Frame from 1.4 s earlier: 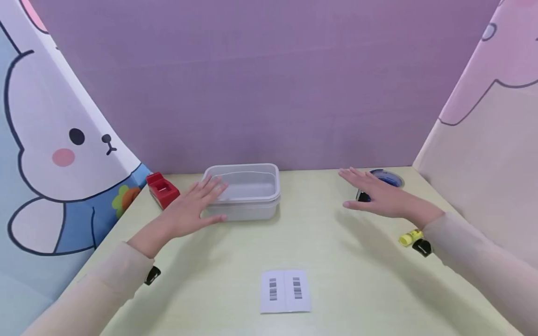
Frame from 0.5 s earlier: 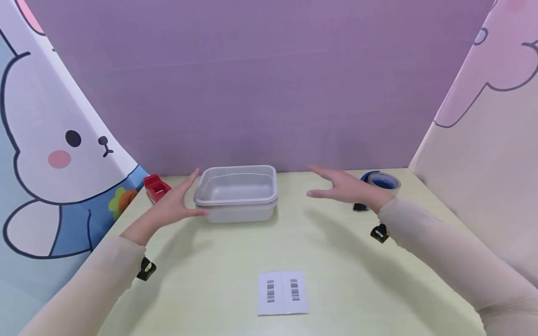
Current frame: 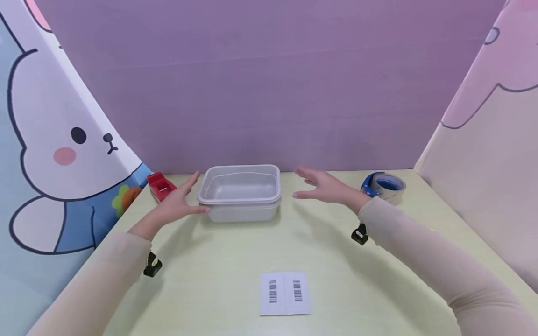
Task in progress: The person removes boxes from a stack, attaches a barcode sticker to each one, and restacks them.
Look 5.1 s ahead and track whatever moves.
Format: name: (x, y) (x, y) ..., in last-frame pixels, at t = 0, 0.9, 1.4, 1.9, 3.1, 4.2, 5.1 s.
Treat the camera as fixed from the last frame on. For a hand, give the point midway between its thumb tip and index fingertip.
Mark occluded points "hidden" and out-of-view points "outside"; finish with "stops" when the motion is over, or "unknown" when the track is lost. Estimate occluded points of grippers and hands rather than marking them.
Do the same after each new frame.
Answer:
white plastic box: (240, 188) (240, 188) (240, 188) (239, 188) (238, 187) (245, 171) (285, 169)
left hand: (202, 189) (205, 193) (205, 195) (205, 198) (203, 201) (203, 199) (197, 199)
right hand: (293, 180) (278, 187) (275, 188) (274, 189) (273, 188) (285, 171) (323, 168)

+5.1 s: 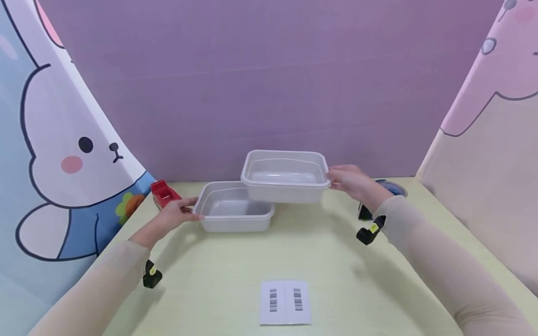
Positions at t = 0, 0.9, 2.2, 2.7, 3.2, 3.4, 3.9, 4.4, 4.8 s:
white plastic box: (285, 175) (316, 186) (318, 201) stops
right hand: (323, 175) (353, 185) (352, 198) (353, 196) (353, 198) (353, 198) (353, 194) (356, 187) (345, 183)

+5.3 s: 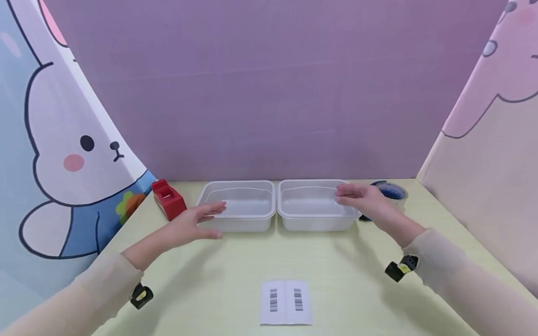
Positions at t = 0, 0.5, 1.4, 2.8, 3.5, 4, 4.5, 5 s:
barcode sticker: (298, 300) (298, 300) (298, 300) (299, 295) (299, 285) (297, 279) stops
barcode sticker: (273, 300) (273, 300) (273, 300) (273, 297) (274, 285) (272, 280) stops
white sticker backing sheet: (286, 302) (286, 302) (286, 302) (287, 298) (287, 288) (283, 284) stops
left hand: (222, 219) (253, 250) (279, 289) (278, 279) (280, 266) stops
right hand: (334, 194) (324, 207) (299, 261) (295, 276) (289, 266) (284, 262) (287, 264) (291, 261)

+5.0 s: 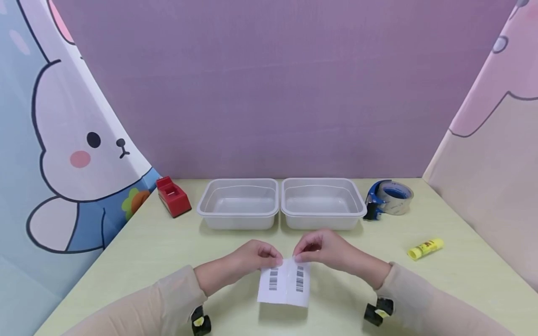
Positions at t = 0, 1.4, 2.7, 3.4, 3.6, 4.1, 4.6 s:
barcode sticker: (300, 279) (291, 247) (255, 230) (239, 229) (239, 227) stops
barcode sticker: (273, 278) (271, 303) stops
white sticker backing sheet: (284, 283) (281, 307) stops
left hand: (280, 263) (276, 283) (241, 235) (227, 232) (226, 230) stops
right hand: (293, 260) (301, 236) (264, 228) (251, 227) stops

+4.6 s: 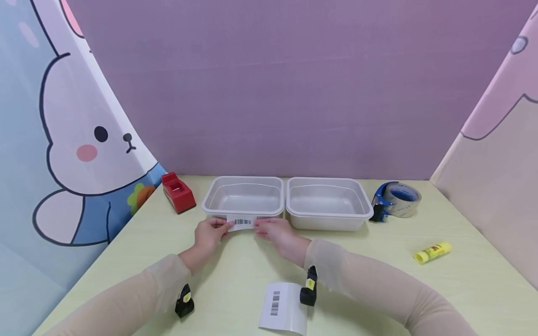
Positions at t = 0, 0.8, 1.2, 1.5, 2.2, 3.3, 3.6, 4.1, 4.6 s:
left hand: (229, 225) (229, 224) (230, 224) (228, 224) (228, 223) (241, 224) (236, 221) (230, 225) (227, 228)

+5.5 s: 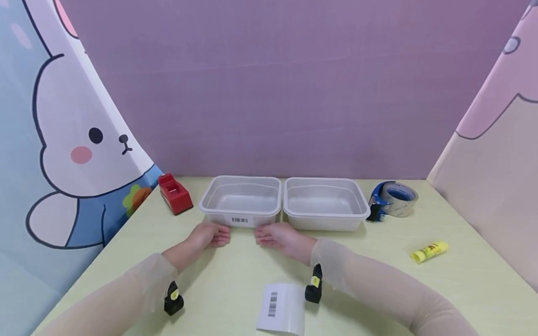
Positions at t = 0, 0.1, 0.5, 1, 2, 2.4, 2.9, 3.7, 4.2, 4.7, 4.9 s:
barcode sticker: (272, 304) (272, 304) (272, 304) (272, 304) (284, 283) (285, 278) (283, 278) (283, 284) (281, 288) (280, 286) (280, 281)
white sticker backing sheet: (282, 309) (282, 309) (282, 309) (282, 309) (288, 283) (289, 280) (288, 281) (287, 286) (284, 291) (283, 295) (284, 300)
left hand: (223, 232) (226, 235) (251, 251) (272, 288) (275, 274) (278, 267) (276, 260) (279, 263) (278, 265) (274, 266) (271, 269)
right hand: (256, 231) (258, 232) (262, 234) (269, 238) (278, 252) (279, 257) (280, 259) (281, 267) (280, 271) (283, 268) (284, 264)

